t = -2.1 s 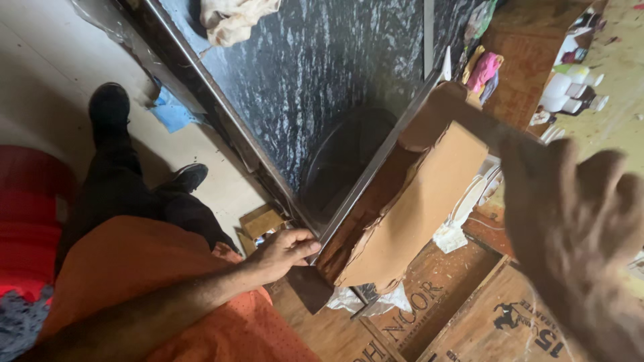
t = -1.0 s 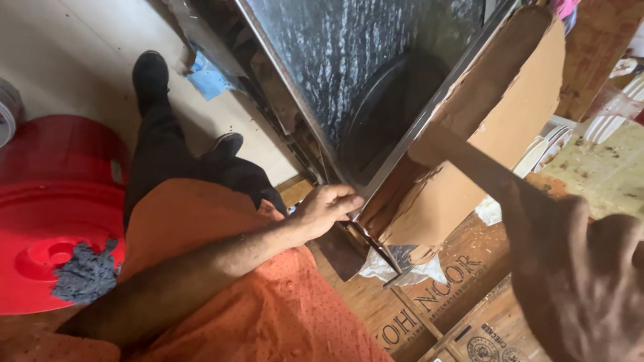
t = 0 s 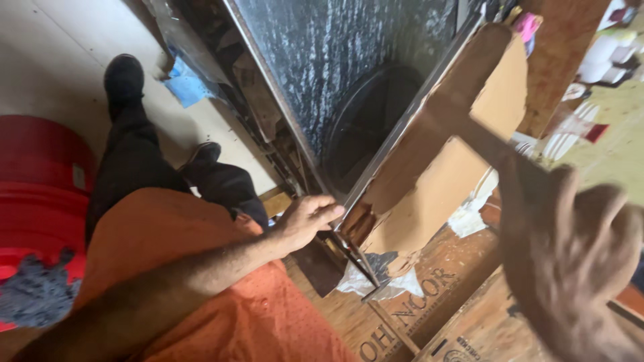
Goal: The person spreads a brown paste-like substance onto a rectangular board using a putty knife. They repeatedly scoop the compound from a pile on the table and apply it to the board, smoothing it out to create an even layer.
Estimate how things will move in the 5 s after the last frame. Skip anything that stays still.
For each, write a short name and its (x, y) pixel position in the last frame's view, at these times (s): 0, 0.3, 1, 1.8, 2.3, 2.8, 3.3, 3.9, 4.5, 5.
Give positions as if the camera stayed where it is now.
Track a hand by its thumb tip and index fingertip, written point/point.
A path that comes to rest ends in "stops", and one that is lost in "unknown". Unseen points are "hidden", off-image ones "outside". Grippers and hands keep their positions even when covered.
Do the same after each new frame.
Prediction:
rectangular brown frosted cake on a board: (443, 151) (451, 146) (451, 155) (392, 138) (444, 172) (462, 174) (474, 160) (468, 170) (454, 184) (452, 197)
long palette knife with blue handle: (503, 156) (569, 79) (471, 273) (397, 269) (450, 296) (477, 251) (467, 244) (449, 254) (450, 253) (432, 277)
left hand: (340, 210)/(344, 213) (343, 205)/(345, 210) (335, 185)/(340, 183) (326, 163)/(331, 155) (353, 204)/(350, 210) (357, 207)/(362, 209) (370, 201)/(374, 202) (371, 198)/(373, 198) (375, 180)/(377, 187) (375, 156)/(376, 162)
right hand: (526, 177)/(526, 166) (587, 136)/(568, 106) (470, 290)/(463, 278) (390, 286)/(397, 275) (453, 310)/(448, 293) (521, 293)/(493, 257) (501, 270)/(469, 236) (485, 292)/(456, 255) (481, 281)/(451, 247) (459, 302)/(430, 275)

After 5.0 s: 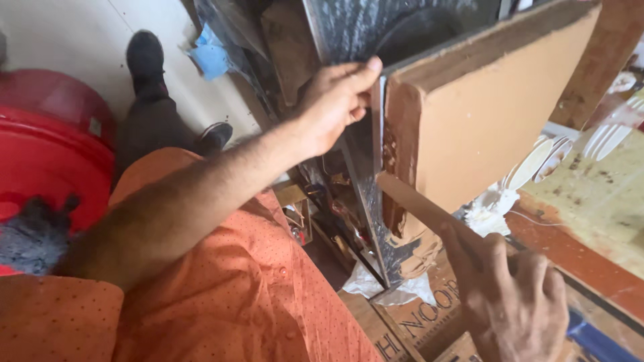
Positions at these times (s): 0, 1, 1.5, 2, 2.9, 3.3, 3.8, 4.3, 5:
rectangular brown frosted cake on a board: (481, 119) (421, 115) (456, 145) (433, 122) (431, 128) (436, 116) (432, 108) (431, 103) (449, 114)
long palette knife with blue handle: (453, 231) (401, 265) (401, 248) (381, 258) (496, 142) (479, 146) (517, 79) (515, 42) (463, 247)
left hand: (377, 67)/(380, 82) (344, 148)/(368, 108) (374, 220)/(388, 185) (344, 160)/(348, 149) (326, 172)/(331, 175) (337, 161)/(340, 166) (332, 155)/(336, 159) (329, 146)/(334, 150) (325, 131)/(337, 133)
right hand: (491, 264)/(451, 228) (397, 268)/(404, 261) (394, 261)/(400, 251) (382, 267)/(383, 256) (534, 181)/(506, 143) (503, 170)/(461, 124) (555, 108)/(513, 66) (529, 68)/(540, 68) (464, 284)/(473, 255)

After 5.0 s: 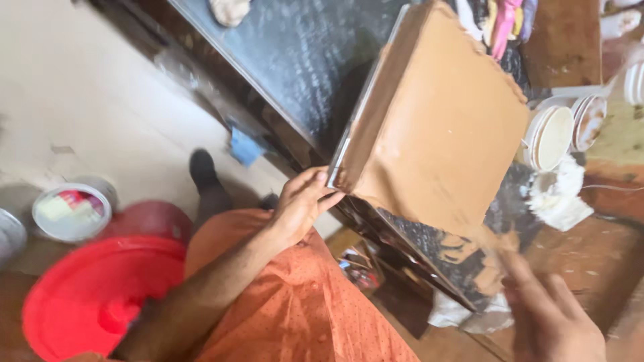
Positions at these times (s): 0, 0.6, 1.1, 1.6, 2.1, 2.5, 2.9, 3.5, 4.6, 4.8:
rectangular brown frosted cake on a board: (433, 121) (399, 123) (375, 115) (389, 119) (373, 126) (431, 159) (416, 171) (414, 173) (417, 182) (425, 175)
long palette knife with blue handle: (498, 251) (479, 290) (459, 289) (476, 294) (460, 284) (460, 310) (548, 276) (438, 220) (416, 258) (449, 274)
left hand: (320, 175)/(333, 172) (293, 163)/(308, 156) (265, 159)/(271, 161) (285, 165)/(293, 169) (273, 164)/(278, 169) (319, 190)/(333, 190) (317, 217)/(321, 219) (334, 205)/(343, 208) (336, 173)/(345, 178) (331, 154)/(340, 163)
right hand: (514, 293)/(511, 257) (470, 300)/(479, 294) (460, 303)/(465, 290) (467, 298)/(474, 294) (458, 302)/(465, 288) (464, 320)/(465, 306) (579, 314)/(569, 280) (477, 254)/(440, 215) (452, 274)/(411, 240) (483, 298)/(442, 269)

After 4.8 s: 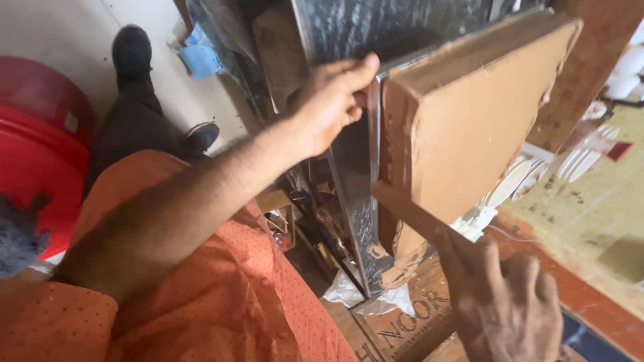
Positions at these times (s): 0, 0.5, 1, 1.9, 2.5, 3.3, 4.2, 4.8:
rectangular brown frosted cake on a board: (471, 126) (421, 129) (409, 124) (419, 137) (436, 150) (442, 113) (446, 105) (466, 102)
long palette knife with blue handle: (448, 236) (419, 305) (393, 261) (374, 267) (493, 300) (468, 139) (464, 140) (445, 182)
left hand: (376, 63)/(377, 81) (335, 15)/(356, 24) (332, 166)/(341, 169) (365, 147)/(373, 141) (339, 162)/(335, 167) (353, 145)/(349, 157) (356, 142)/(351, 151) (358, 142)/(349, 154)
right hand: (474, 267)/(444, 230) (419, 317)/(425, 297) (390, 266)/(395, 260) (371, 277)/(375, 268) (496, 323)/(496, 298) (490, 150)/(500, 140) (487, 166)/(476, 134) (462, 211)/(446, 184)

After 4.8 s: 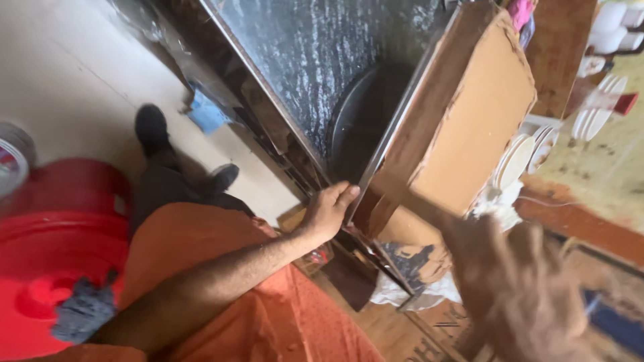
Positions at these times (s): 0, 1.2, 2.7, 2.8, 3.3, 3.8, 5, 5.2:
rectangular brown frosted cake on a board: (453, 126) (427, 131) (417, 141) (423, 145) (438, 157) (455, 171) (469, 160) (467, 159)
long palette knife with blue handle: (448, 221) (396, 247) (427, 282) (429, 291) (424, 291) (538, 285) (469, 258) (462, 266)
left hand: (355, 187)/(351, 198) (358, 185)/(365, 177) (343, 184)/(352, 185) (350, 191)/(360, 190) (352, 205)/(360, 206) (357, 215)/(360, 220) (377, 211)/(381, 211) (379, 211)/(383, 213)
right hand: (472, 250)/(449, 222) (388, 261)/(401, 255) (417, 293)/(427, 286) (421, 299)/(431, 291) (421, 304)/(420, 291) (552, 309)/(549, 275) (503, 282)/(470, 253) (498, 291)/(470, 263)

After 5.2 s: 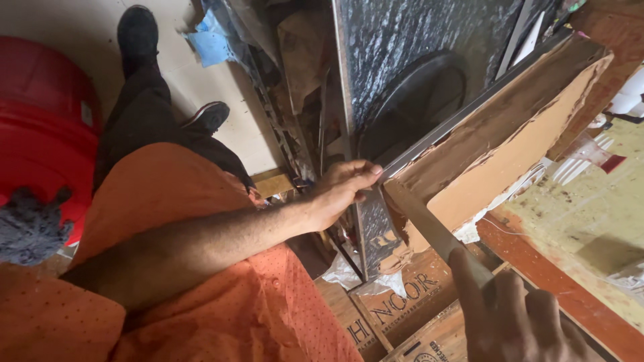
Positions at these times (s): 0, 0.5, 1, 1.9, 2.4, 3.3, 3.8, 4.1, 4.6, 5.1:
rectangular brown frosted cake on a board: (495, 141) (484, 167) (479, 178) (440, 149) (410, 142) (415, 138) (448, 182) (442, 187) (449, 204) (459, 201)
long palette knife with blue handle: (458, 251) (479, 235) (443, 289) (358, 322) (401, 315) (401, 292) (387, 307) (469, 338) (502, 247) (470, 270)
left hand: (377, 174)/(379, 179) (385, 162)/(387, 170) (385, 139)/(385, 152) (350, 184)/(356, 186) (328, 163)/(331, 169) (327, 167)/(344, 158) (348, 223)/(355, 227) (332, 222)/(345, 217) (358, 221)/(363, 222) (367, 223)/(369, 223)
right hand: (491, 287)/(468, 250) (523, 281)/(494, 235) (467, 336)/(442, 287) (349, 328)/(351, 322) (394, 315)/(400, 313) (390, 302)/(400, 294) (385, 318)/(383, 304) (460, 354)/(472, 331) (532, 291)/(514, 251) (496, 293)/(490, 263)

